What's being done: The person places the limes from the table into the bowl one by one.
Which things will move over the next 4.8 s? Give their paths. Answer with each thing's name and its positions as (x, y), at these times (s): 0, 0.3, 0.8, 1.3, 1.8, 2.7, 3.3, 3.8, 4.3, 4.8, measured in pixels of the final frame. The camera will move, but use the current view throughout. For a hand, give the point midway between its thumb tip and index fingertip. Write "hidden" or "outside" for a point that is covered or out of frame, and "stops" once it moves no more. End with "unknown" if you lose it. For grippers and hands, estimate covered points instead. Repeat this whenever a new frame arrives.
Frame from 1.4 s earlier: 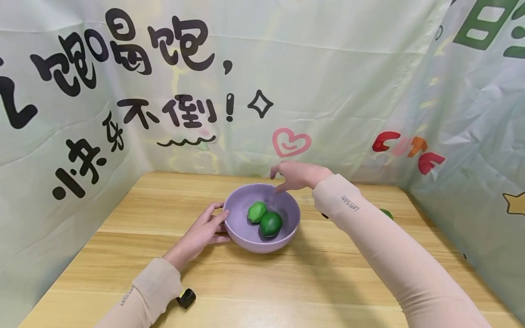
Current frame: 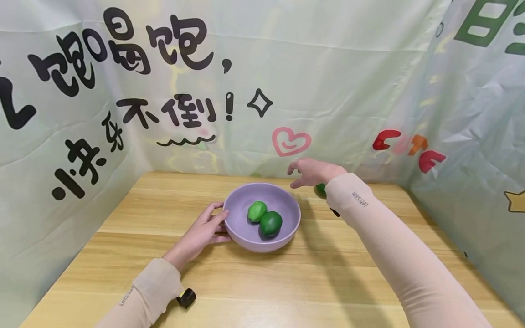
right hand: (294, 182) (295, 182) (297, 180) (301, 178) (310, 179) (317, 181) (319, 183) stops

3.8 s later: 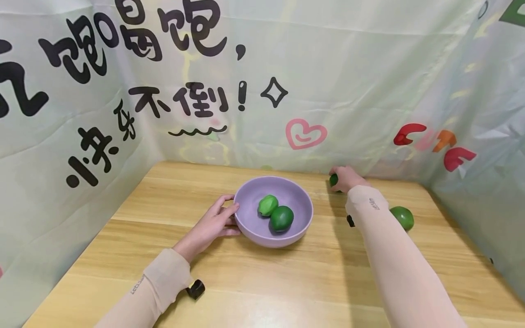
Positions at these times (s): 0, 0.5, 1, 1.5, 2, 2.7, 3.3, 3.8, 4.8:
right hand: (336, 182) (336, 182) (337, 182) (336, 182) (336, 183) (336, 186) (339, 189) (336, 185) (323, 182)

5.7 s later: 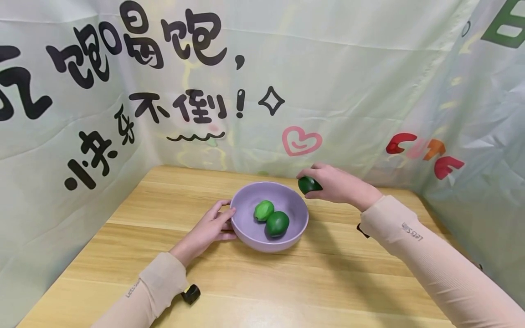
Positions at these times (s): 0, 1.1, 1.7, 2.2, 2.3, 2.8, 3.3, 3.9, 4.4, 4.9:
dark green lime: (310, 185) (292, 194) (282, 202) (274, 209) (272, 209) (267, 212) (262, 217) (256, 223) (254, 226) (254, 227)
right hand: (307, 189) (289, 199) (279, 207) (272, 213) (270, 214) (265, 217) (259, 223) (253, 229) (251, 232) (252, 234)

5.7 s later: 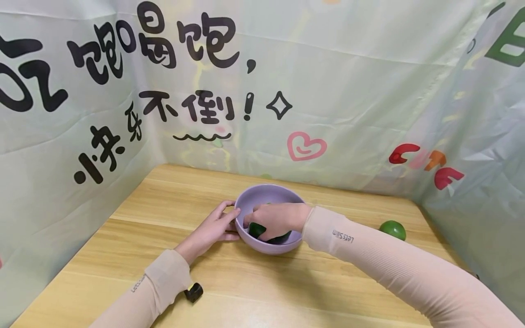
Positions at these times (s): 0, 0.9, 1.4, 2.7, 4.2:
right hand: (256, 236) (257, 229) (266, 220) (296, 201) (325, 197)

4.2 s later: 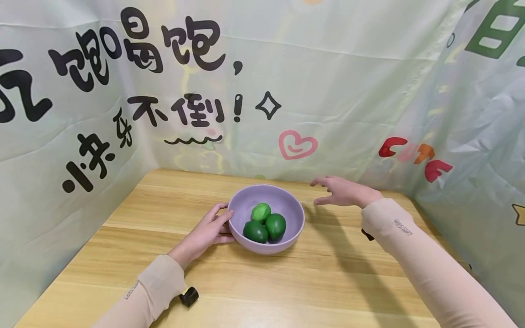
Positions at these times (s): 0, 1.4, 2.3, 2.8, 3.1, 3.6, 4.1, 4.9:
right hand: (317, 195) (364, 210) (378, 222) stops

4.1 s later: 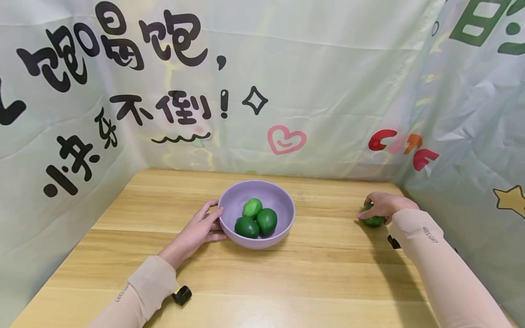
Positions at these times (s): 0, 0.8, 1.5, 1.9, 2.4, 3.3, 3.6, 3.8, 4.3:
large medium-green lime: (373, 215) (372, 214) (359, 199) (350, 192) (341, 186) (324, 184) (318, 184) (312, 185) (302, 187)
right hand: (368, 214) (368, 212) (354, 195) (344, 191) (334, 185) (317, 184) (311, 184) (306, 186) (296, 188)

